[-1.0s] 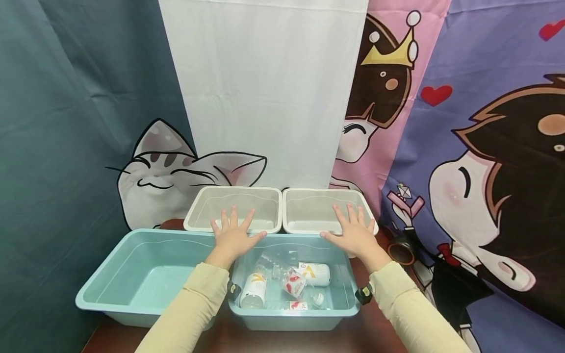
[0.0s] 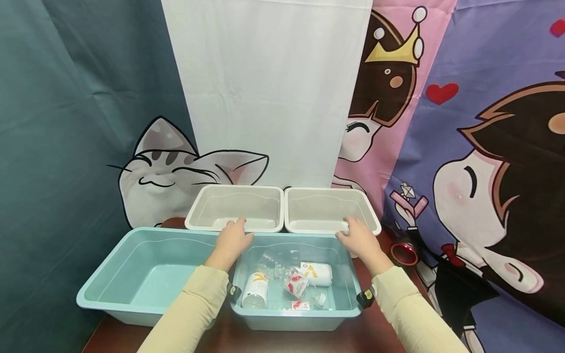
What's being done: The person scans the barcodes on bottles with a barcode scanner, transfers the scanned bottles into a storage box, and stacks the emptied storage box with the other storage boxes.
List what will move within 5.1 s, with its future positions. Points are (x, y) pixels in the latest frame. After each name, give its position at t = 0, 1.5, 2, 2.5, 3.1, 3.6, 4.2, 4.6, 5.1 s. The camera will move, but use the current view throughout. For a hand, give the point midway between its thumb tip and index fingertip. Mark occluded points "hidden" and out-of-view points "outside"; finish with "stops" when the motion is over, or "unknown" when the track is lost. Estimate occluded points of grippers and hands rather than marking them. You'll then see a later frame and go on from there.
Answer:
left hand: (246, 227) (244, 245) (248, 245) (250, 246) (249, 245) (250, 244) (251, 237) (254, 228) (260, 235)
right hand: (341, 226) (345, 245) (349, 246) (350, 246) (332, 231) (315, 234) (302, 250) (298, 252) (297, 253)

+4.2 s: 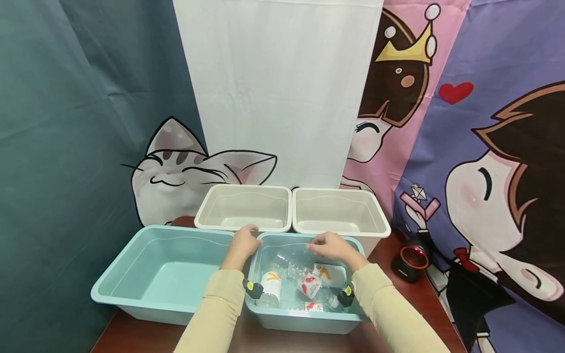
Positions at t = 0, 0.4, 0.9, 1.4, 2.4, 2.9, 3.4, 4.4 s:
clear plastic bottle with red and white label: (305, 280) (305, 280) (305, 280) (305, 280) (305, 280) (304, 279) (304, 279) (306, 268)
left hand: (259, 236) (261, 228) (267, 235) (271, 236) (272, 236) unknown
right hand: (309, 251) (305, 253) (305, 253) (304, 257) (296, 266) (294, 271) (294, 272) (299, 255)

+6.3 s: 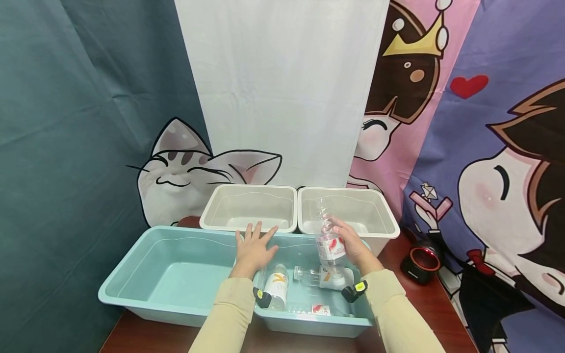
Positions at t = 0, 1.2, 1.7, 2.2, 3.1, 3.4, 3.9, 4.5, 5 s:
clear plastic bottle with red and white label: (329, 240) (336, 234) (345, 227) (350, 223) (371, 220) (377, 221) (389, 224) (407, 230) (417, 236)
right hand: (328, 223) (335, 215) (346, 210) (356, 207) (380, 210) (388, 214) (401, 221) (418, 227) (428, 235)

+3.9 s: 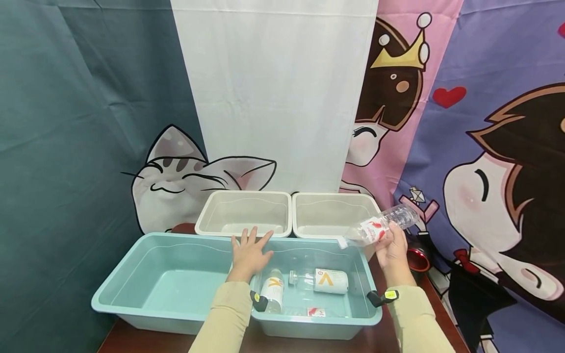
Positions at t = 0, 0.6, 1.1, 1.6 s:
clear plastic bottle with red and white label: (380, 226) (397, 231) (407, 237) (415, 243)
right hand: (391, 222) (408, 228) (417, 236) (425, 243)

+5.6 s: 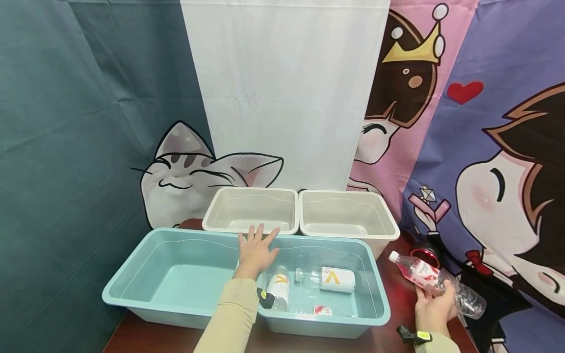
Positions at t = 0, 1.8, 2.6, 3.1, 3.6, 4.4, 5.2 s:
clear plastic bottle with red and white label: hidden hidden hidden (430, 254) (419, 243) (399, 231) (381, 222)

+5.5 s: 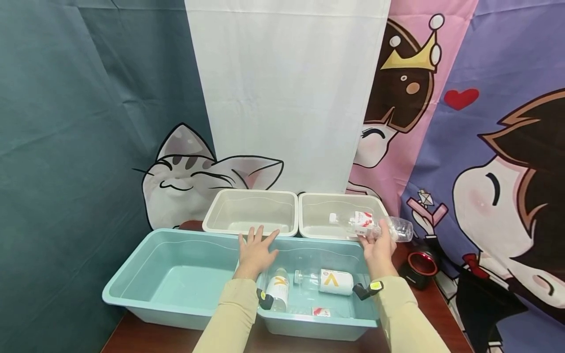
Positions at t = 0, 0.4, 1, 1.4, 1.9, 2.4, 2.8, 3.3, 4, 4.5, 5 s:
clear plastic bottle with red and white label: (372, 224) (367, 220) (365, 220) (365, 219) (365, 218) (366, 217) (364, 216) (351, 211) (329, 209) (315, 207) (300, 207)
right hand: (385, 223) (380, 220) (378, 219) (379, 219) (379, 218) (379, 219) (377, 216) (364, 213) (343, 209) (330, 208) (312, 207)

